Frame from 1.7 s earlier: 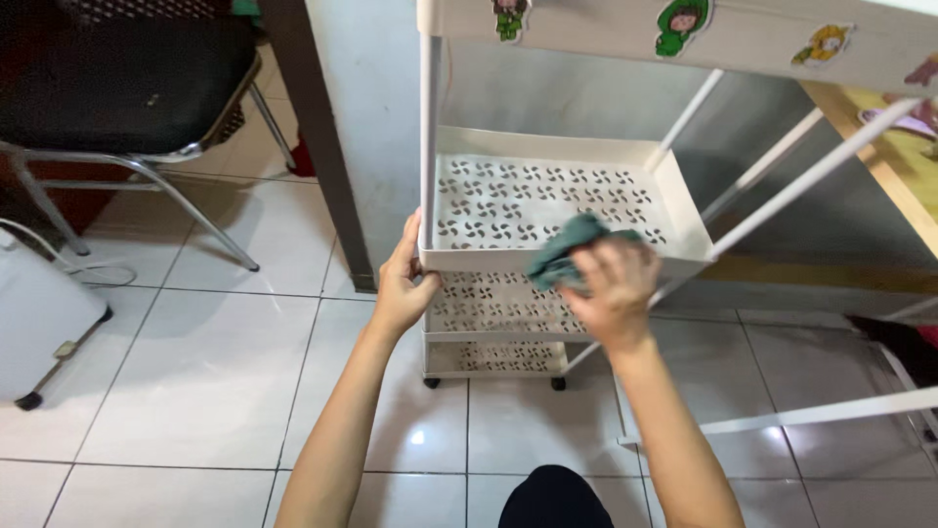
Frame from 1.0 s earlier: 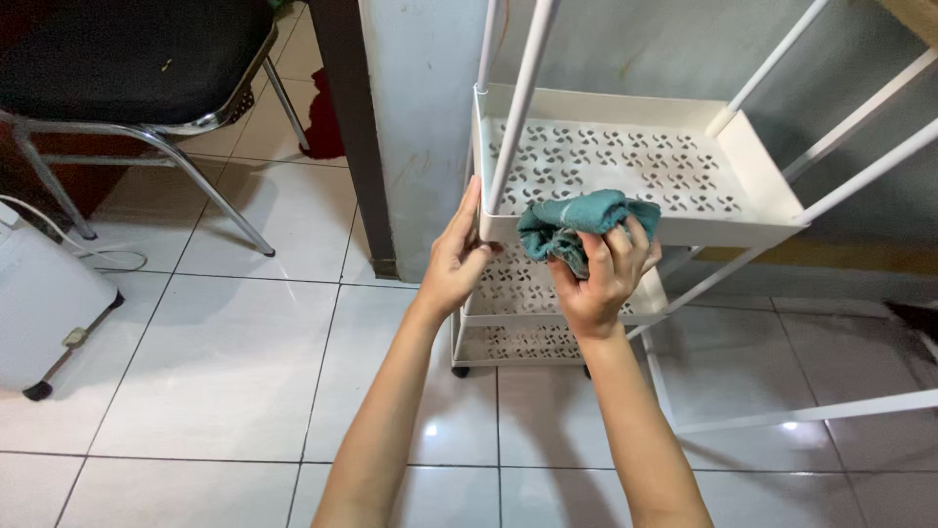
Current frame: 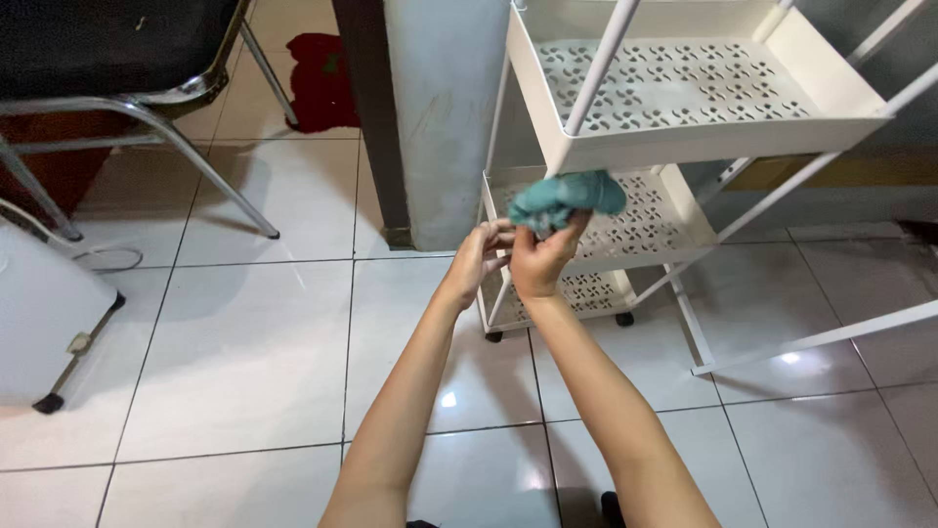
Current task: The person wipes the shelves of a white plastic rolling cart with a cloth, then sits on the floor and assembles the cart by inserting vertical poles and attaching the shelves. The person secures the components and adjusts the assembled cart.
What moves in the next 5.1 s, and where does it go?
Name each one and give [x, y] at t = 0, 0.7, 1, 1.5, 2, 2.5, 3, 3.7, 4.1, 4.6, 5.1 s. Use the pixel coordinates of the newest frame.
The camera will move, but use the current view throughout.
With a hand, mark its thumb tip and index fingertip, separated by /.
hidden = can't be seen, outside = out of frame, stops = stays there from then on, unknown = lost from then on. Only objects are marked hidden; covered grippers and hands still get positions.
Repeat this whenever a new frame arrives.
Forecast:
teal cleaning cloth: [564, 201] [552, 186] [536, 231] [592, 214] [548, 254] [603, 247] [663, 244] [569, 252] [674, 243] [558, 264] [531, 235]
left hand: [484, 225]/[514, 223] [485, 226]/[505, 212] [488, 223]/[506, 211] [542, 246]/[515, 209] [534, 240]/[512, 234] [533, 228]/[530, 217] [523, 234]/[508, 199] [525, 246]/[504, 195] [526, 244]/[507, 201] [524, 257]/[507, 213] [514, 248]/[502, 208]
right hand: [524, 217]/[579, 192] [532, 200]/[562, 167] [516, 252]/[537, 218] [575, 251]/[590, 204] [531, 297]/[523, 253] [598, 284]/[596, 248] [637, 280]/[648, 249] [562, 285]/[561, 258] [656, 278]/[677, 250] [553, 290]/[559, 266] [530, 274]/[521, 247]

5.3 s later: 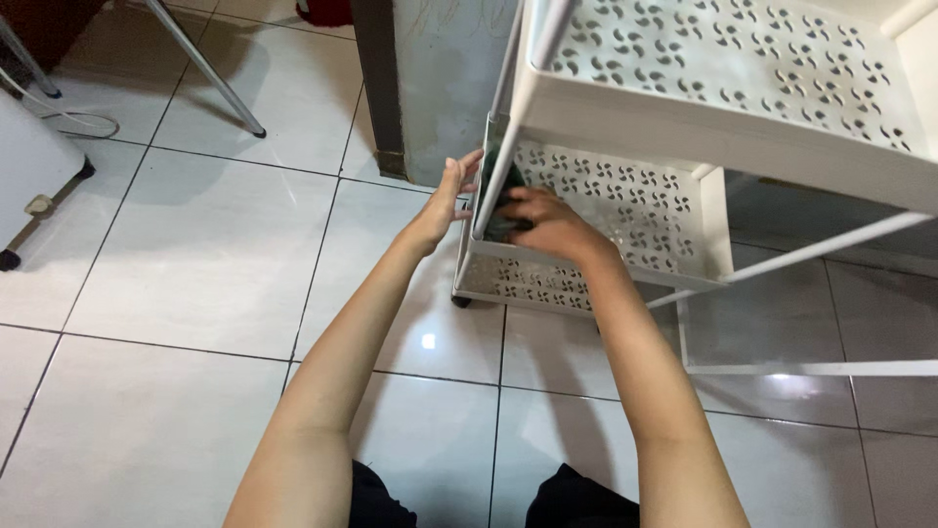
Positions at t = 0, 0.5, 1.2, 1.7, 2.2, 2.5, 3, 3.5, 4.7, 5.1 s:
teal cleaning cloth: [504, 198] [499, 138] [500, 155] [505, 189] [507, 170] [509, 176] [623, 190] [594, 187] [534, 178] [602, 188]
left hand: [462, 165]/[479, 152] [486, 175]/[481, 150] [486, 181]/[482, 153] [479, 174]/[478, 155] [488, 175]/[481, 148] [496, 188]/[483, 147] [489, 186]/[486, 179] [490, 176]/[479, 146] [486, 164]/[483, 143] [480, 162]/[478, 142]
right hand: [510, 247]/[502, 221] [502, 149]/[507, 140] [513, 195]/[502, 191] [514, 231]/[507, 224] [512, 183]/[508, 171] [502, 185]/[508, 153] [623, 189]/[635, 158] [565, 185]/[586, 162] [502, 216]/[511, 179] [573, 217]/[593, 187]

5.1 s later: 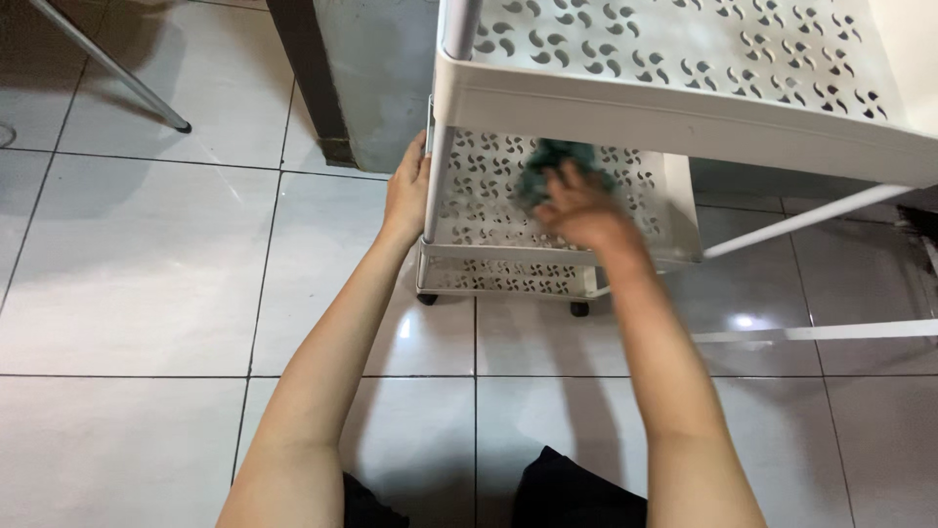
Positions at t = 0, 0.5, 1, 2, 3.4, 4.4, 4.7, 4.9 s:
teal cleaning cloth: [561, 172] [596, 179] [471, 195] [582, 207] [588, 160] [524, 162] [614, 165] [617, 173]
left hand: [430, 154]/[426, 132] [432, 153]/[429, 129] [433, 153]/[429, 132] [434, 153]/[428, 129] [437, 181]/[440, 152] [433, 182]/[429, 128] [434, 168]/[430, 130] [432, 167]/[426, 131]
right hand: [534, 205]/[552, 170] [562, 211]/[578, 185] [463, 241]/[451, 228] [584, 252]/[572, 231] [611, 126]/[622, 117] [536, 160]/[536, 150] [618, 155]/[622, 156] [616, 176]/[627, 170]

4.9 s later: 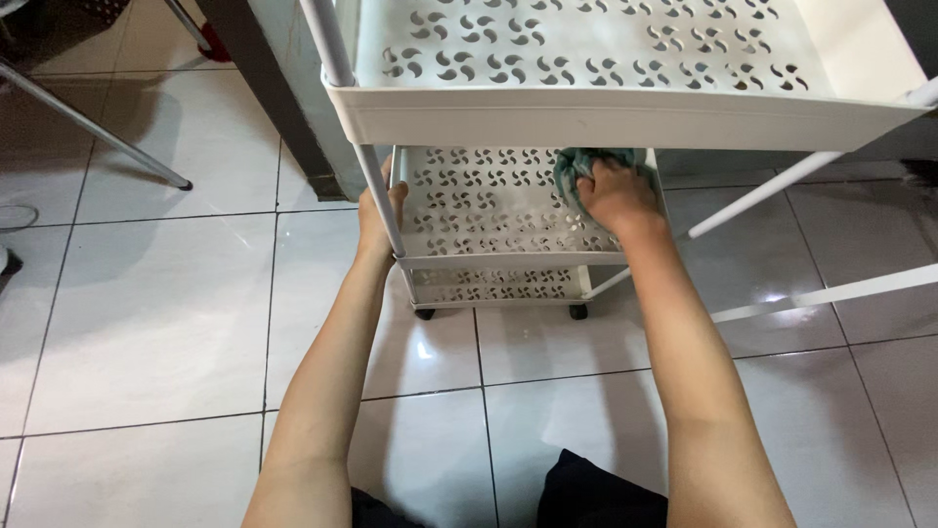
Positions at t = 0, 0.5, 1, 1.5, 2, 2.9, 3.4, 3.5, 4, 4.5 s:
teal cleaning cloth: [586, 175] [484, 205] [572, 177] [618, 164] [660, 200] [656, 205] hidden hidden hidden [443, 125]
left hand: [402, 188]/[394, 154] [408, 188]/[401, 153] [405, 187]/[391, 157] [407, 197]/[408, 165] [412, 196]/[417, 168] [419, 190]/[416, 161] [423, 185]/[408, 155] [422, 185]/[409, 154] [423, 197]/[413, 153] [425, 201]/[414, 152]
right hand: [584, 178]/[596, 171] [478, 242]/[487, 217] [562, 198]/[569, 181] [617, 162]/[613, 130] [633, 227]/[640, 221] [643, 225]/[646, 223] [606, 138]/[604, 119] [605, 139]/[603, 122] [556, 117]/[557, 99] [470, 130]/[470, 115]

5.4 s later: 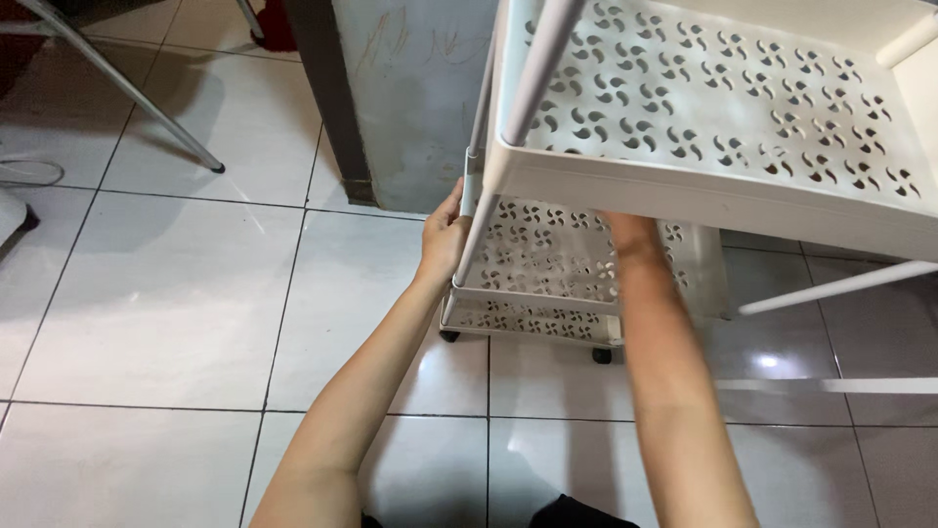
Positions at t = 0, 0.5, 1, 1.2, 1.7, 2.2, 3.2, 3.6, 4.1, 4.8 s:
teal cleaning cloth: [502, 137] [506, 128] [469, 179] [465, 215] [470, 187] [478, 222] [503, 258] [623, 266] [626, 302] [540, 318]
left hand: [468, 220]/[462, 178] [470, 222]/[461, 177] [424, 193]/[472, 191] [413, 192]/[473, 189] [424, 193]/[471, 189] [443, 182]/[473, 176] [473, 219]/[470, 181] [470, 217]/[464, 177] [453, 208]/[471, 197] [462, 275]/[471, 274]
right hand: [598, 154]/[603, 141] [526, 159]/[527, 149] [451, 193]/[461, 191] [457, 238]/[460, 224] [464, 193]/[465, 184] [468, 236]/[469, 222] [508, 284]/[503, 262] [621, 300]/[617, 270] [616, 321]/[614, 300] [533, 340]/[535, 317]

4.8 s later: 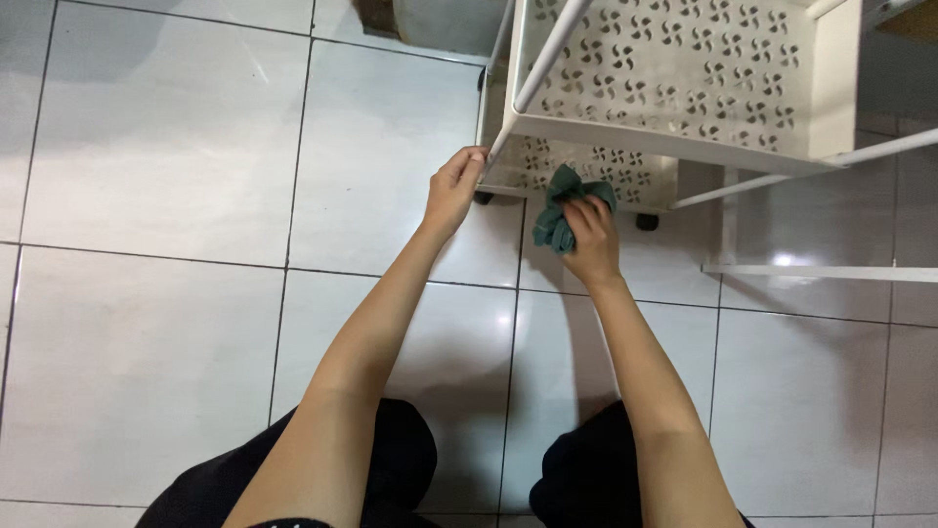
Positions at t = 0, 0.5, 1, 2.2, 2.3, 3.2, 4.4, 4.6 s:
teal cleaning cloth: [567, 205] [506, 173] [510, 183] [511, 185] [507, 181] [561, 190] [499, 188] [490, 187]
left hand: [479, 158]/[488, 156] [476, 181]/[477, 155] [477, 184]/[471, 174] [474, 189]/[467, 177] [472, 189]/[465, 181] [476, 187]/[470, 172] stops
right hand: [558, 230]/[562, 204] [478, 229]/[487, 171] [493, 213]/[488, 189] [493, 208]/[491, 195] [486, 205]/[480, 190] [546, 192]/[572, 149] [497, 156]/[497, 148] [491, 186]/[491, 181]

